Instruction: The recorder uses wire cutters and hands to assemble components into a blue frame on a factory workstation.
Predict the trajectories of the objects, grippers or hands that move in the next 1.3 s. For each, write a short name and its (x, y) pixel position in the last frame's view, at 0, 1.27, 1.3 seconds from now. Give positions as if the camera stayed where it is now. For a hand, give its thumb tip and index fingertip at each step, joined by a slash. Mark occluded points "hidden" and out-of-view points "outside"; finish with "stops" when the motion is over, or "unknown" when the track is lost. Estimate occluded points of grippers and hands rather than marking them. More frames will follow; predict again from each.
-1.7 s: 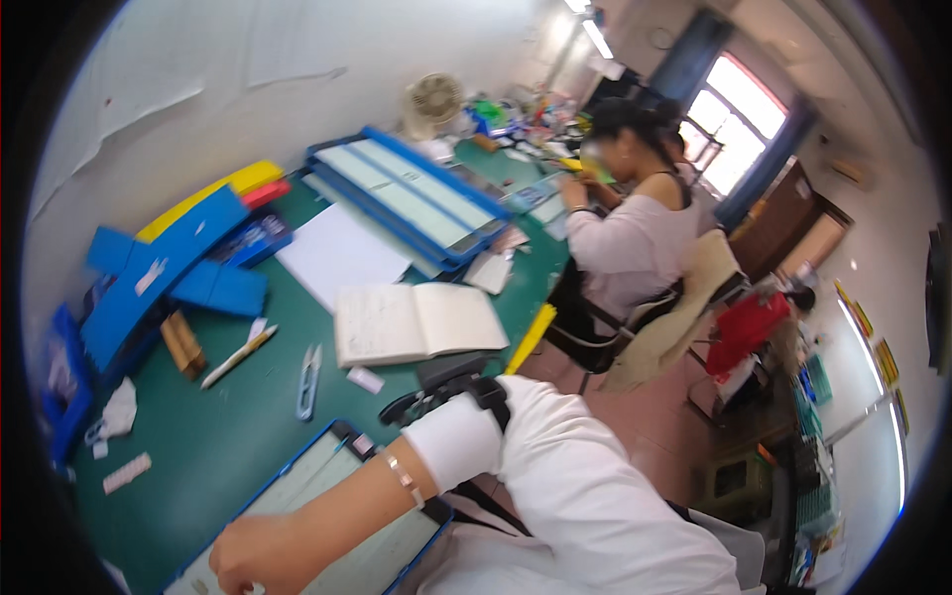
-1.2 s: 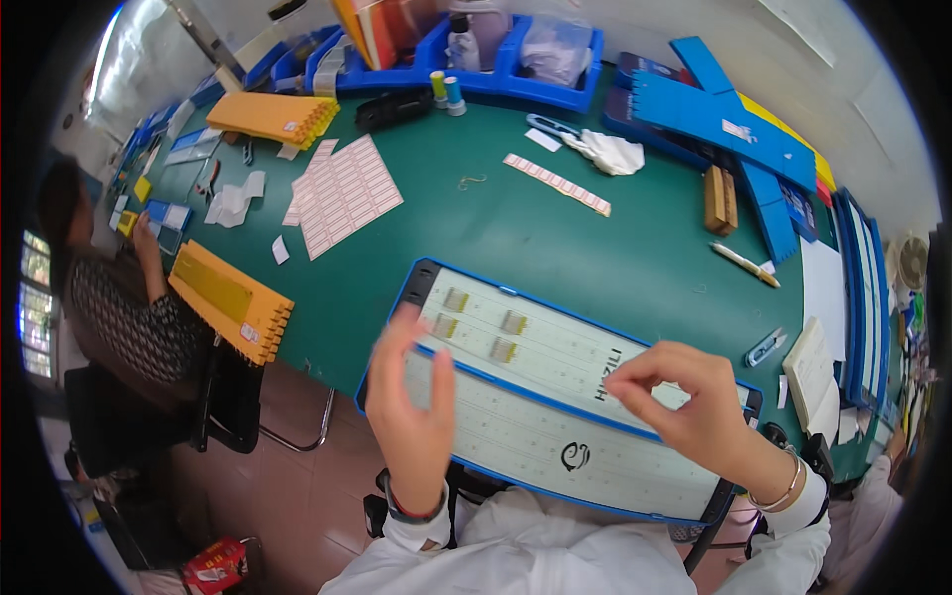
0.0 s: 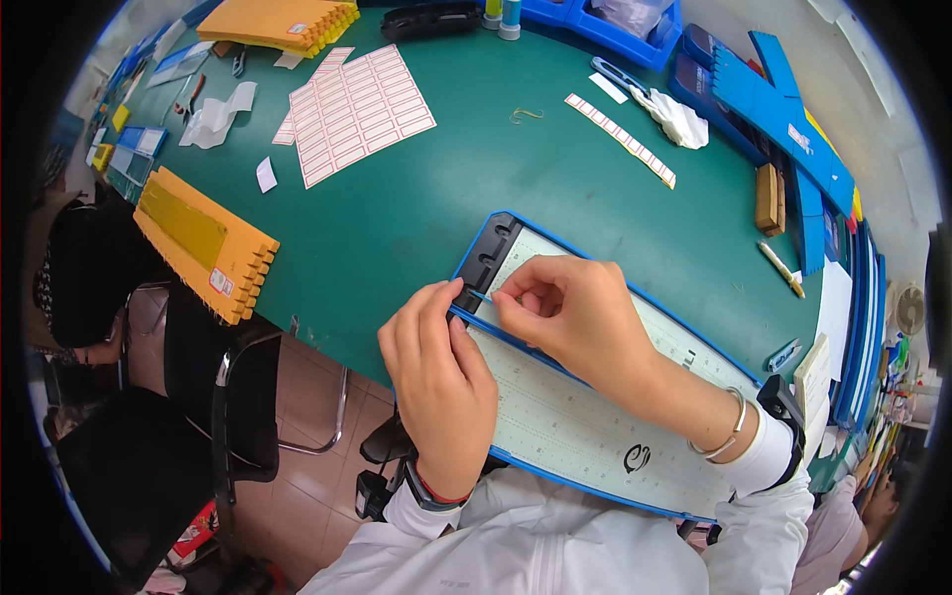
thin line with a small teal end piece: (480, 296) (766, 422) (757, 424)
left hand: (455, 325)/(454, 287) (439, 310)/(470, 273) (446, 314)/(474, 274)
right hand: (510, 310)/(515, 305) (771, 416)/(781, 400) (761, 429)/(770, 415)

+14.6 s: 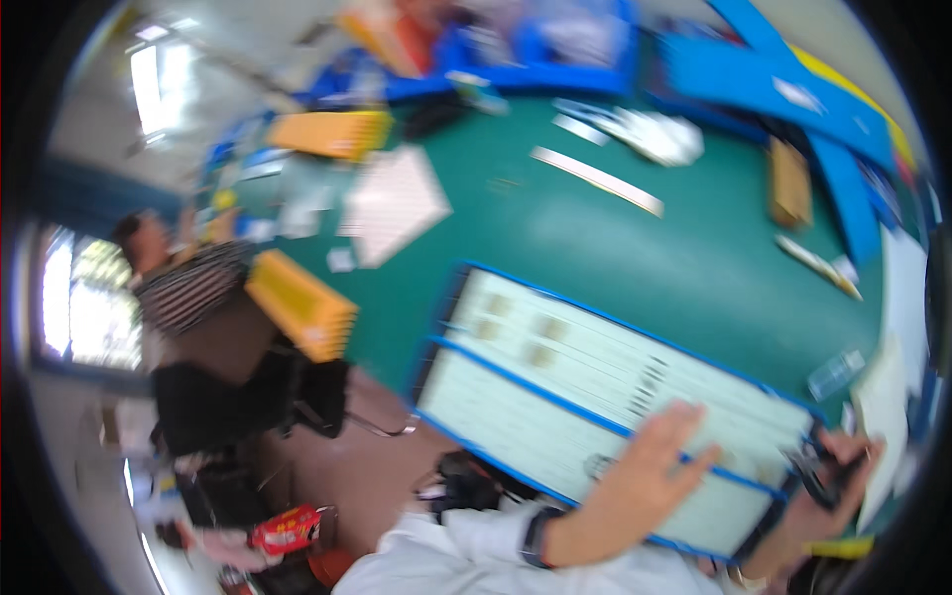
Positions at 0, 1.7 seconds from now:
small black-handled wire cutters: (820, 470) (776, 465)
right hand: (863, 475)/(861, 433) (827, 431)/(818, 444)

